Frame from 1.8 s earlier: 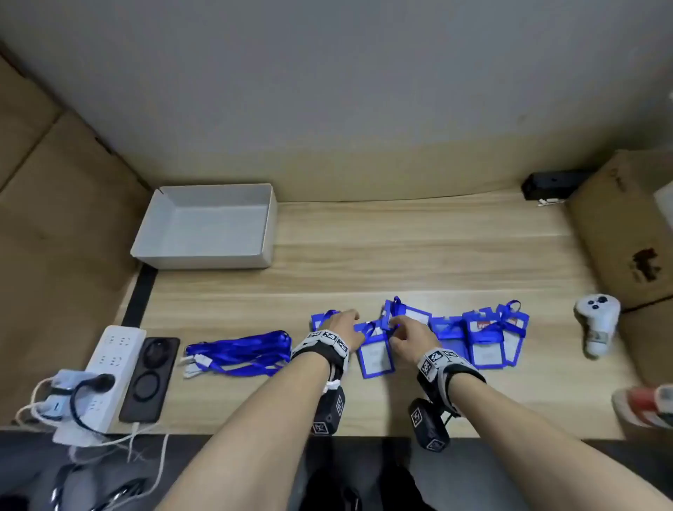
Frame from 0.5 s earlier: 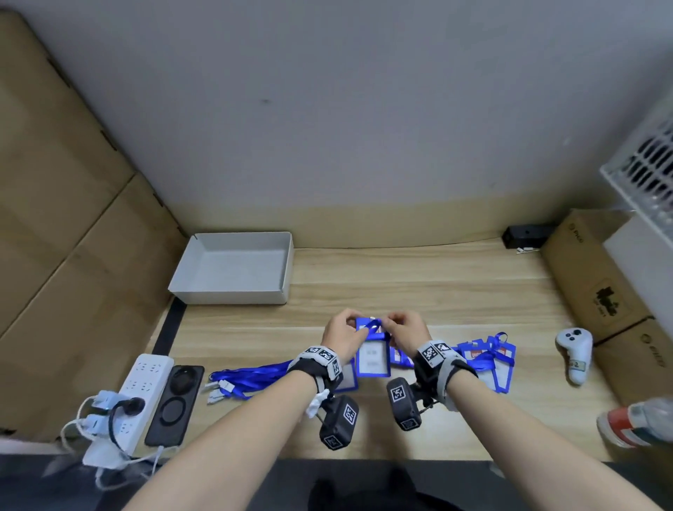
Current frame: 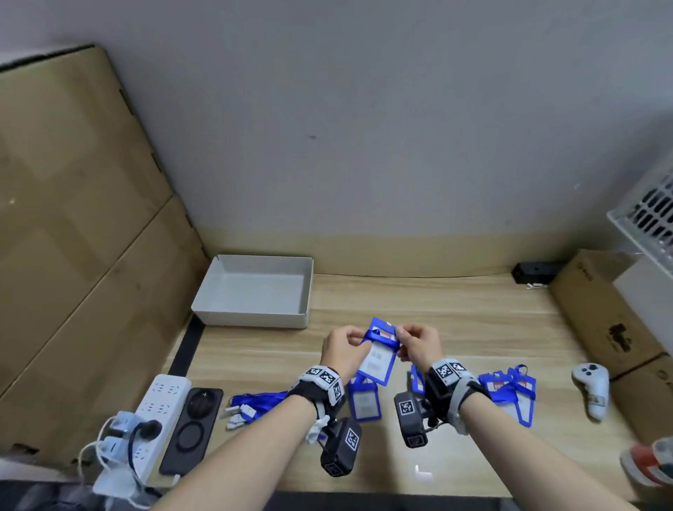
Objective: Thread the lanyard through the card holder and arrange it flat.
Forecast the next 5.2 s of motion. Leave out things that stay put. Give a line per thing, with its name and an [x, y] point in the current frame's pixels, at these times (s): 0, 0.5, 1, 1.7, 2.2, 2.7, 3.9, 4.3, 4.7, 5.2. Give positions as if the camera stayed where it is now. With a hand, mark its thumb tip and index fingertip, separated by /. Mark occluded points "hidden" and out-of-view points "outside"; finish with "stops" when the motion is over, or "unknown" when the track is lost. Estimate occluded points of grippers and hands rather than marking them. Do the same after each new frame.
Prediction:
blue card holder: [380, 352] [378, 352] [373, 334] [331, 373] [330, 343] [334, 341] [357, 344] [360, 339] [355, 332] [355, 332]
blue lanyard: [383, 337] [377, 337] [390, 316] [384, 327] [416, 315] [395, 342] [402, 342] [410, 337] [403, 323] [387, 263]
left hand: [368, 343]/[369, 336] [360, 342]/[349, 349] [372, 321]/[372, 324] [332, 350]/[331, 350] [331, 324]/[328, 321] [358, 317]/[350, 319] [367, 315]/[366, 309] [381, 303]/[385, 303] [353, 306]/[357, 309] [335, 269]/[337, 273]
right hand: [398, 329]/[395, 337] [400, 335]/[396, 342] [394, 315]/[392, 321] [419, 337]/[422, 344] [362, 341]/[352, 336] [359, 310]/[367, 323] [384, 307]/[387, 314] [401, 302]/[402, 308] [391, 308]/[388, 319] [393, 262]/[387, 271]

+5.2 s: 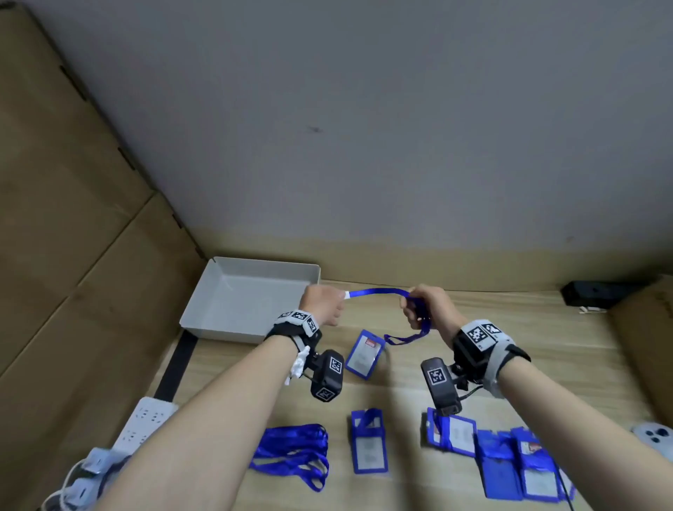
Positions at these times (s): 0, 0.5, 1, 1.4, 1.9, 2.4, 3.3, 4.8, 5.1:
blue lanyard: [405, 300] [424, 369] [412, 375] [379, 343] [287, 295] [268, 279] stops
blue lanyard: hidden hidden hidden hidden hidden hidden hidden [296, 414] [349, 377]
left hand: [340, 294]/[342, 300] [400, 365]/[398, 357] [391, 367]/[385, 368] [346, 330]/[337, 338] [240, 286]/[236, 292] [225, 272]/[225, 277] [266, 329]/[264, 333] [262, 406]/[257, 396] [284, 359]/[280, 350]
right hand: [412, 296]/[404, 309] [459, 364]/[468, 380] [447, 369]/[453, 381] [415, 349]/[422, 365] [315, 289]/[317, 297] [295, 278]/[291, 275] [320, 328]/[314, 332] [286, 396]/[280, 404] [336, 346]/[328, 356]

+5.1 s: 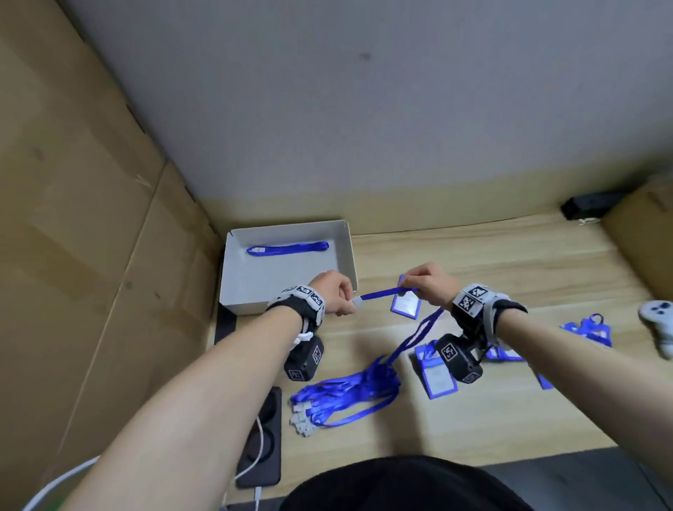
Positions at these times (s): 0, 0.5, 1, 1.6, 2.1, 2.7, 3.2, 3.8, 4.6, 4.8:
blue card holder: [407, 299] [407, 299] [407, 299] [407, 299] [407, 299] [408, 298] [406, 304] [409, 301] [410, 306] [401, 313]
blue lanyard: [426, 311] [462, 268] [486, 299] [487, 306] [485, 305] [481, 321] [471, 318] [464, 307] [495, 321] [513, 304]
left hand: [352, 311]/[346, 303] [387, 281]/[391, 289] [438, 283]/[439, 287] [444, 271]/[447, 272] [444, 277]/[446, 275] [410, 302]/[404, 294] [415, 302]/[394, 284] [408, 292]/[410, 287] [416, 292]/[417, 291] [405, 299]/[406, 299]
right hand: [406, 286]/[403, 296] [481, 268]/[479, 272] [458, 286]/[443, 277] [457, 273]/[460, 288] [460, 278]/[456, 285] [457, 293]/[458, 295] [438, 284]/[447, 289] [441, 284]/[449, 286] [463, 295]/[450, 282] [457, 304]/[448, 302]

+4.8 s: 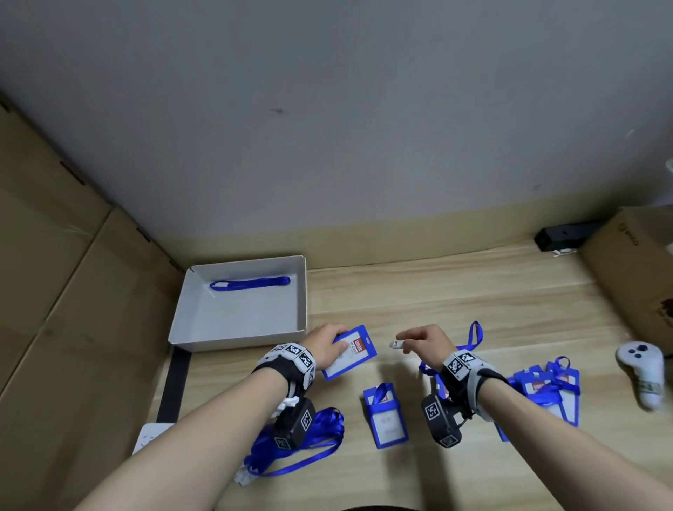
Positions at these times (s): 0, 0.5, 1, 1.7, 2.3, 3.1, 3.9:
blue card holder: [349, 352] [346, 367] [345, 354] [366, 355] [365, 362] [361, 367] [350, 283]
blue lanyard: [463, 346] [454, 343] [455, 338] [463, 339] [466, 343] [463, 343] [404, 318]
left hand: [347, 339]/[350, 338] [342, 360]/[348, 357] [342, 347]/[346, 347] [365, 347]/[369, 343] [366, 353]/[368, 350] [362, 356]/[362, 353] [325, 292]/[330, 285]
right hand: [405, 344]/[397, 341] [407, 360]/[393, 361] [390, 342]/[390, 345] [388, 346]/[400, 351] [389, 357]/[403, 361] [389, 361]/[389, 366] [375, 288]/[371, 289]

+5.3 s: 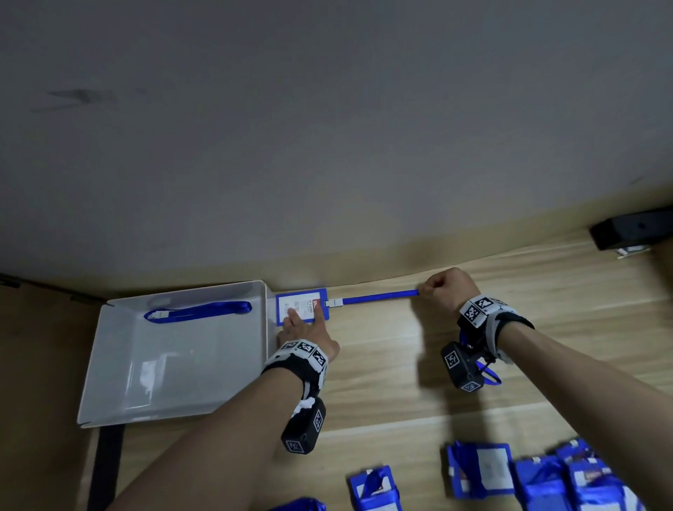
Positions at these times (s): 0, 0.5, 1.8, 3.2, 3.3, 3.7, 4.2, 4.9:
blue lanyard: [405, 294] [410, 294] [435, 289] [440, 289] [431, 296] [439, 294] stops
left hand: [325, 347]/[314, 305] [327, 335]/[314, 302] [425, 324]/[408, 288] [460, 317]/[456, 282] [457, 314]/[457, 281] [461, 382]/[462, 380] [412, 465]/[417, 447] outside/[357, 497]
right hand: [419, 289]/[423, 298] [421, 292]/[431, 296] [479, 281]/[486, 286] [548, 278]/[547, 277] [554, 276]/[554, 276] [509, 361]/[510, 364] [456, 475]/[441, 464] [374, 490]/[373, 484]

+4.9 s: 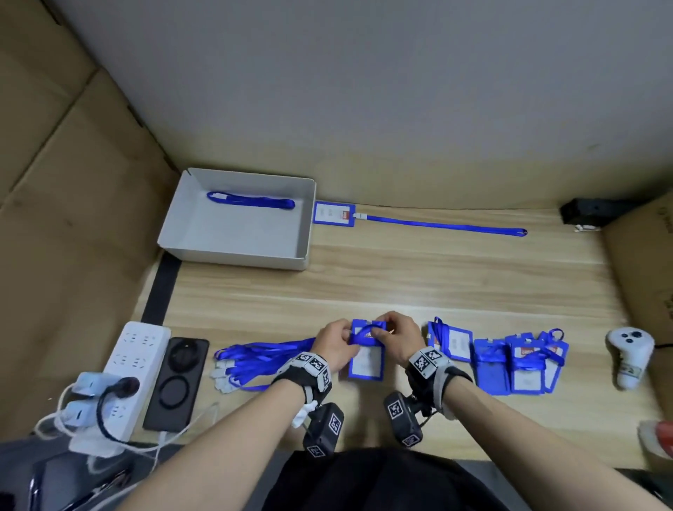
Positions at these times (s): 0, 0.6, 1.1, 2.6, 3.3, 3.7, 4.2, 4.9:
blue card holder: [367, 351] [384, 306] [392, 285] [343, 321] [345, 308] [360, 319] [352, 320] [349, 318]
blue lanyard: [367, 335] [396, 302] [404, 283] [392, 319] [396, 318] [434, 340] [420, 343] [417, 342]
left hand: [356, 350]/[360, 335] [383, 288]/[382, 286] [367, 267]/[362, 274] [341, 311]/[337, 305] [346, 299]/[341, 299] [380, 306]/[369, 313] [385, 291]/[373, 296] [374, 286]/[372, 291]
right hand: [374, 331]/[374, 327] [400, 287]/[402, 296] [412, 269]/[412, 279] [421, 315]/[420, 324] [391, 316]/[389, 325] [402, 298]/[401, 309] [385, 289]/[388, 303] [384, 283]/[384, 295]

